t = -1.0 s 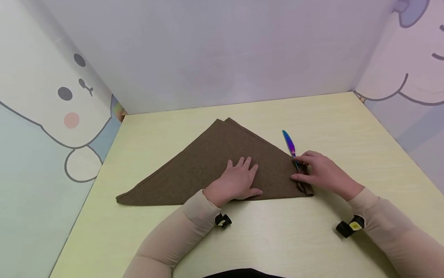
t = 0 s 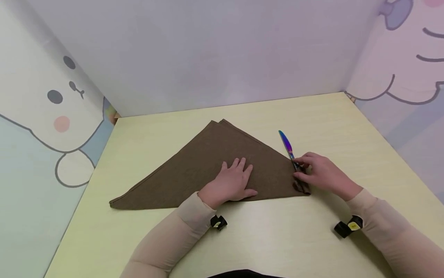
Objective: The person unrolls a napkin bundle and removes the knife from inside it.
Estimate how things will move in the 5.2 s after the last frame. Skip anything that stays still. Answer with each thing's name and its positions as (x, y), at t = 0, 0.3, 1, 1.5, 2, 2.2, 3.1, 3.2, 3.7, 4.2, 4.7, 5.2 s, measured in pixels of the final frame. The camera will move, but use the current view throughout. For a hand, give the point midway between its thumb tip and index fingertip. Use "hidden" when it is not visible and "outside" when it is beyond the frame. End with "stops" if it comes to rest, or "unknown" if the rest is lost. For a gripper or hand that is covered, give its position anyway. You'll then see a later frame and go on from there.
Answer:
right hand: (296, 170) (300, 168) (304, 166) (305, 166) (306, 170) (306, 171) (307, 172) (307, 172) (302, 175) (312, 177) (321, 179) (327, 184)

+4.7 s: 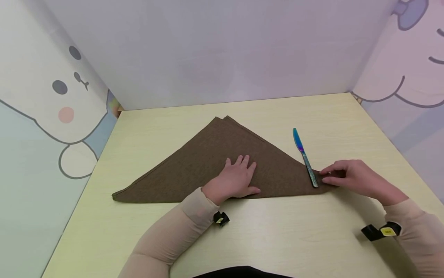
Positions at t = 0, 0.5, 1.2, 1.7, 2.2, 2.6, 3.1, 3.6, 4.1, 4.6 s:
iridescent table knife: (305, 156) (305, 156) (305, 156) (305, 156) (304, 156) (302, 156) (298, 156) (298, 153) (307, 142) hidden
right hand: (326, 180) (331, 184) (323, 171) (311, 167) (309, 170) (308, 170) (310, 170) (312, 167) (319, 153) unknown

